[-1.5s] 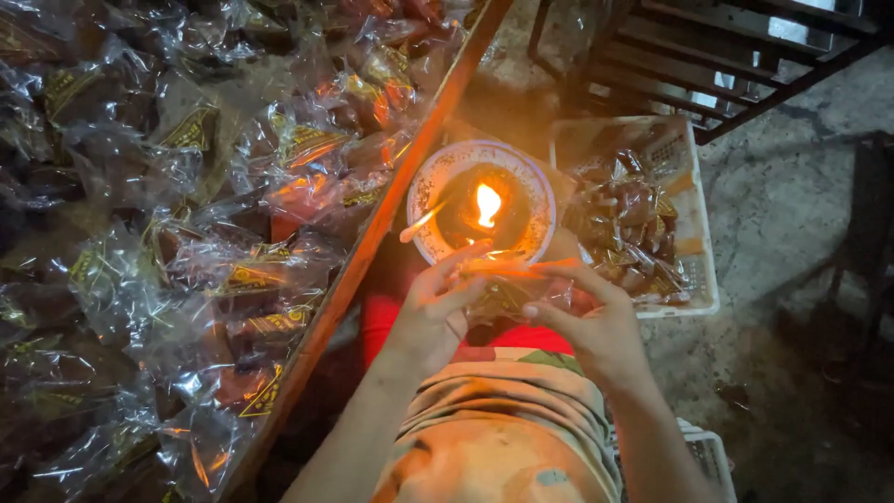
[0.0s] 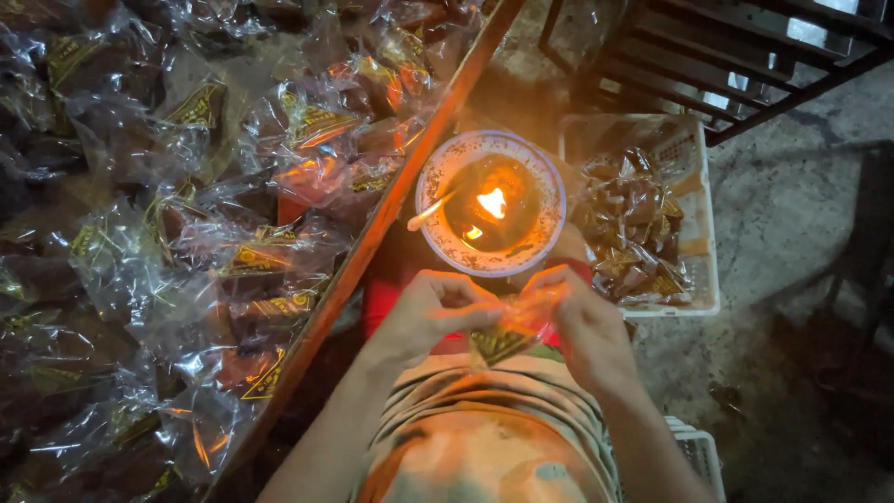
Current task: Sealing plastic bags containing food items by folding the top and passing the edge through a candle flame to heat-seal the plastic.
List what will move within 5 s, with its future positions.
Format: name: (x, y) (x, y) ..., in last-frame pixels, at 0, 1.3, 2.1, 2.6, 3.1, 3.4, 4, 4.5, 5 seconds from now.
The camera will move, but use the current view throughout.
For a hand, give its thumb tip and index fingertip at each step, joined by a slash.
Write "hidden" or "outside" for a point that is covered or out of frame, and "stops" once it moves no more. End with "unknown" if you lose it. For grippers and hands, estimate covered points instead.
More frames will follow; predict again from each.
triangular brown snack in clear bag: (503, 330) (511, 290) (495, 277) (493, 275) (506, 299) (563, 330) (632, 308) hidden hidden
triangular brown snack in clear bag: (320, 129) (320, 129) (320, 129) (320, 129) (320, 129) (320, 129) (284, 96) (486, 302) (513, 290)
left hand: (505, 317)/(494, 314) (495, 278)/(488, 276) (519, 260)/(512, 302) (516, 244)/(517, 255) (509, 322)/(509, 269) (547, 366)/(571, 247) (278, 94)/(283, 75) (482, 274)/(473, 277) (503, 277)/(494, 270)
right hand: (552, 295)/(519, 290) (530, 300)/(551, 263) (600, 257)/(621, 275) (549, 270)/(555, 272) (528, 290)/(537, 304) (558, 316)/(541, 319) (652, 283)/(635, 285) (517, 264)/(528, 275) (572, 280)/(575, 278)

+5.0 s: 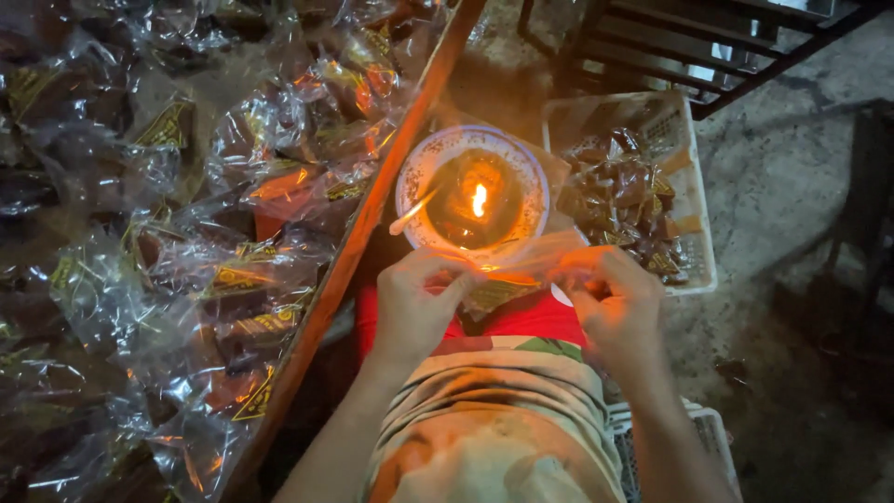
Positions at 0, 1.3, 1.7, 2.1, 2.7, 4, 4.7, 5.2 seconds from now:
triangular brown snack in clear bag: (494, 288) (487, 292) (502, 299) (475, 272) (487, 300) hidden hidden hidden
triangular brown snack in clear bag: (286, 189) (286, 189) (286, 189) (286, 189) (286, 189) hidden (282, 216) (377, 242)
left hand: (483, 275)/(473, 268) (470, 270)/(465, 282) (518, 313)/(503, 273) (489, 248)/(498, 252) (500, 280)/(500, 287) (314, 181)/(258, 201) (282, 211)/(269, 205) (348, 214)/(349, 225)
right hand: (553, 273)/(554, 270) (536, 280)/(542, 280) (516, 283)/(535, 284) (591, 253)/(601, 242) (493, 256)/(497, 257) (555, 285)/(546, 279) (562, 299)/(555, 293) (473, 318)/(495, 251)

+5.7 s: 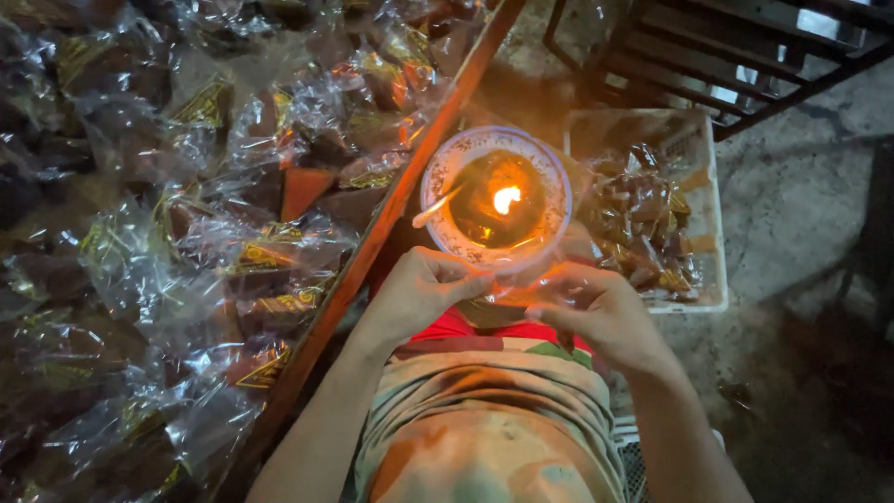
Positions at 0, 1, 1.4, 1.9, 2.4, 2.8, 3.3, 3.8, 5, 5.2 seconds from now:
triangular brown snack in clear bag: (500, 299) (506, 314) (508, 297) (527, 281) (501, 268) (507, 297) (619, 303) hidden hidden hidden
triangular brown snack in clear bag: (374, 136) (374, 136) (374, 136) (374, 136) (374, 136) (374, 136) (374, 136) (349, 96) (488, 306) (508, 340)
left hand: (491, 279)/(487, 291) (491, 287)/(497, 274) (470, 282)/(488, 276) (539, 270)/(530, 290) (509, 250)/(507, 244) (526, 325)/(513, 289) (483, 265)/(501, 215) (357, 90)/(342, 74) (468, 314)/(458, 249) (510, 338)/(508, 332)
right hand: (530, 314)/(530, 296) (557, 301)/(561, 312) (553, 287)/(560, 280) (599, 267)/(595, 264) (573, 264)/(577, 254) (527, 270)/(534, 289) (650, 293)/(601, 280) (613, 296)/(591, 292) (515, 293)/(509, 308) (505, 292)/(515, 315)

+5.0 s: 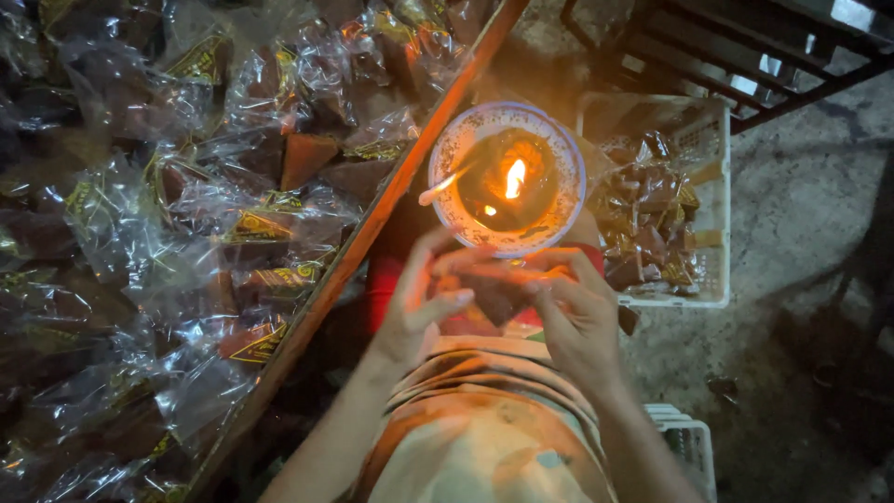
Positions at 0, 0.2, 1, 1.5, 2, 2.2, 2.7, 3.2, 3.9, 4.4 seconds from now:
triangular brown snack in clear bag: (496, 291) (513, 326) (523, 342) (521, 298) (513, 293) (505, 291) (511, 258) (533, 263) (564, 306) (629, 253)
left hand: (477, 298)/(468, 229) (517, 324)/(515, 318) (532, 376)/(542, 354) (523, 306)/(518, 298) (499, 282)/(496, 280) (485, 259)/(474, 267) (527, 266)/(516, 284) (526, 254)/(523, 265) (564, 351)/(567, 246) (352, 118)/(347, 125)
right hand: (527, 279)/(519, 294) (516, 278)/(524, 302) (558, 338)/(543, 337) (562, 290)/(583, 264) (541, 286)/(554, 287) (548, 280)/(554, 297) (631, 284)/(656, 284) (547, 246)/(548, 245) (574, 306)/(558, 278) (640, 276)/(643, 263)

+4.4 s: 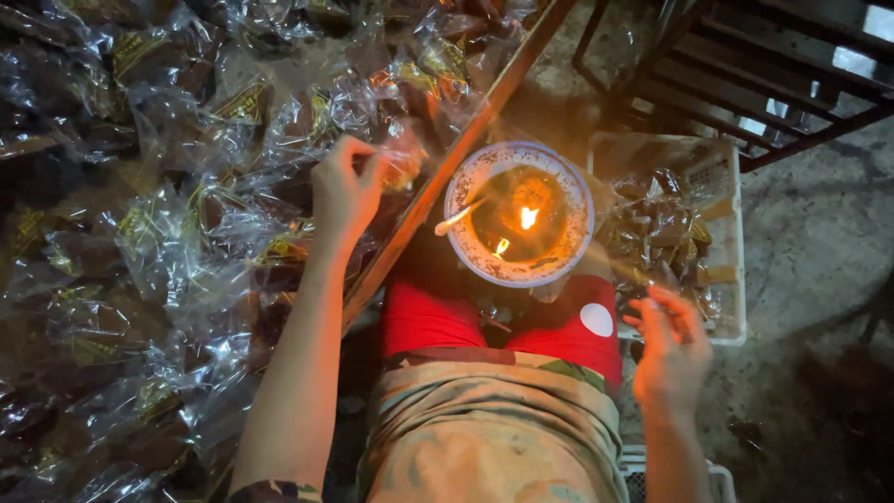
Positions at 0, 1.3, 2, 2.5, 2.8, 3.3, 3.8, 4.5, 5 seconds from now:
triangular brown snack in clear bag: (397, 162) (507, 342) (534, 360) (529, 324) (546, 342) (581, 375) (552, 332) (538, 308) (532, 311)
left hand: (381, 155)/(375, 161) (465, 275)/(467, 255) (542, 367)/(544, 328) (554, 351)/(540, 298) (543, 327)/(540, 342) (473, 289)/(480, 260) (537, 332)/(538, 332) (523, 298)/(516, 300) (558, 332)/(550, 290)
right hand: (650, 306)/(652, 294) (526, 342)/(533, 358) (540, 346)/(544, 338) (558, 318)/(560, 325) (536, 363)/(569, 287) (564, 399)/(574, 422) (610, 287)/(637, 315) (548, 321)/(567, 297) (548, 301)/(568, 327)

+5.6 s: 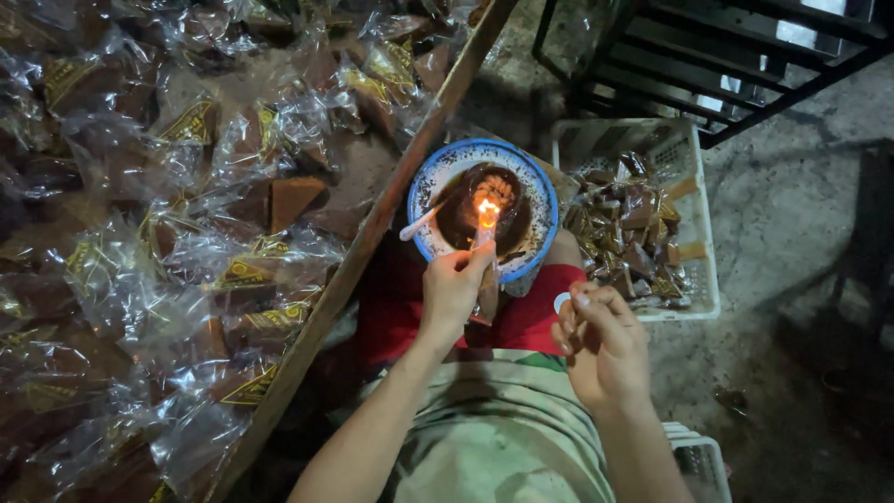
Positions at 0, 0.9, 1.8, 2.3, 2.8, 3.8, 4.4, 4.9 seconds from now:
triangular brown snack in clear bag: (483, 282) (527, 339) hidden hidden hidden hidden hidden hidden
metal spoon: (425, 218) (425, 218) (427, 217) (425, 216) (438, 207) (443, 233) (443, 227) (439, 219)
left hand: (488, 253)/(484, 280) (517, 360)/(542, 293) (421, 229)/(410, 232) (406, 243)/(408, 254) (405, 239)/(412, 253) (404, 257)/(402, 261) (405, 251)/(402, 258) (400, 250)/(398, 250)
right hand: (577, 299)/(586, 313) (505, 319)/(507, 328) (444, 333)/(442, 331) (506, 337)/(507, 330) (508, 342)/(508, 333) stops

